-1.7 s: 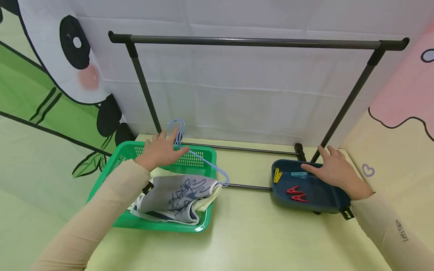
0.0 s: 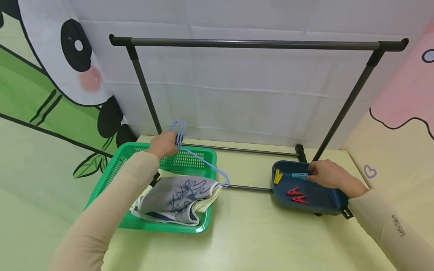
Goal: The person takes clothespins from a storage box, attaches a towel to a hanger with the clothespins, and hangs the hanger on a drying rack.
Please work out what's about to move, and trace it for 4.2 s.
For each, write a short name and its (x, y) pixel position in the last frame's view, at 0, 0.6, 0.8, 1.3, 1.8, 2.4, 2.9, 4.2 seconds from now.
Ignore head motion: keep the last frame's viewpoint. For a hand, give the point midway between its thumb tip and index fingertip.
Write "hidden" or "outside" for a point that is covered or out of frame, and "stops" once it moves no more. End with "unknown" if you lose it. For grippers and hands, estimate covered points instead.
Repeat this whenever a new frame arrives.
light blue wire hanger: (178, 146) (177, 146) (175, 145) (173, 144) (172, 135) (167, 125) (165, 121) (164, 118)
gray towel with dragon print: (176, 199) (176, 199) (176, 199) (176, 199) (177, 195) (174, 193) (174, 189) (175, 187)
left hand: (169, 147) (168, 147) (169, 146) (168, 145) (170, 138) (165, 131) (164, 126) (162, 124)
right hand: (300, 175) (297, 181) (295, 185) (292, 185) (290, 187) (288, 189) (290, 194) (288, 193)

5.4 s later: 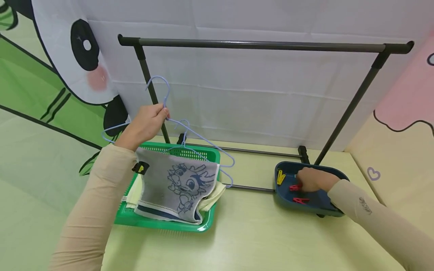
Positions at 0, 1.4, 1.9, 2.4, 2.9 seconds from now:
light blue wire hanger: (165, 110) (164, 87) (168, 76) (177, 61) (185, 61)
gray towel with dragon print: (178, 184) (184, 171) (190, 164) (202, 156) (207, 152)
red clothespin: (294, 188) (298, 172) (292, 161) (289, 155) (287, 150)
left hand: (163, 114) (162, 92) (166, 80) (174, 66) (183, 64)
right hand: (293, 189) (295, 173) (290, 160) (286, 155) (283, 149)

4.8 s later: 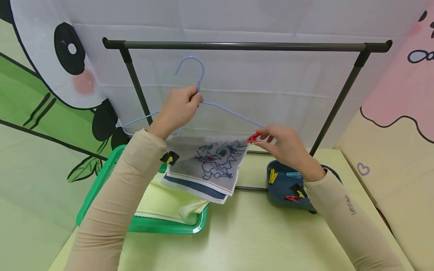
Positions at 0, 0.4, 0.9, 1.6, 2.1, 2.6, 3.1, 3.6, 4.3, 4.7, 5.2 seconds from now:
light blue wire hanger: (199, 94) (202, 97) (203, 97) (204, 96) (206, 95) (207, 96) (205, 94) (205, 92) (204, 87) stops
left hand: (196, 99) (198, 102) (200, 102) (201, 101) (202, 101) (202, 102) (201, 100) (201, 99) (200, 93) stops
right hand: (249, 140) (247, 143) (244, 140) (241, 143) (241, 144) (241, 144) (243, 139) (257, 140) (280, 176) (287, 194) (288, 199)

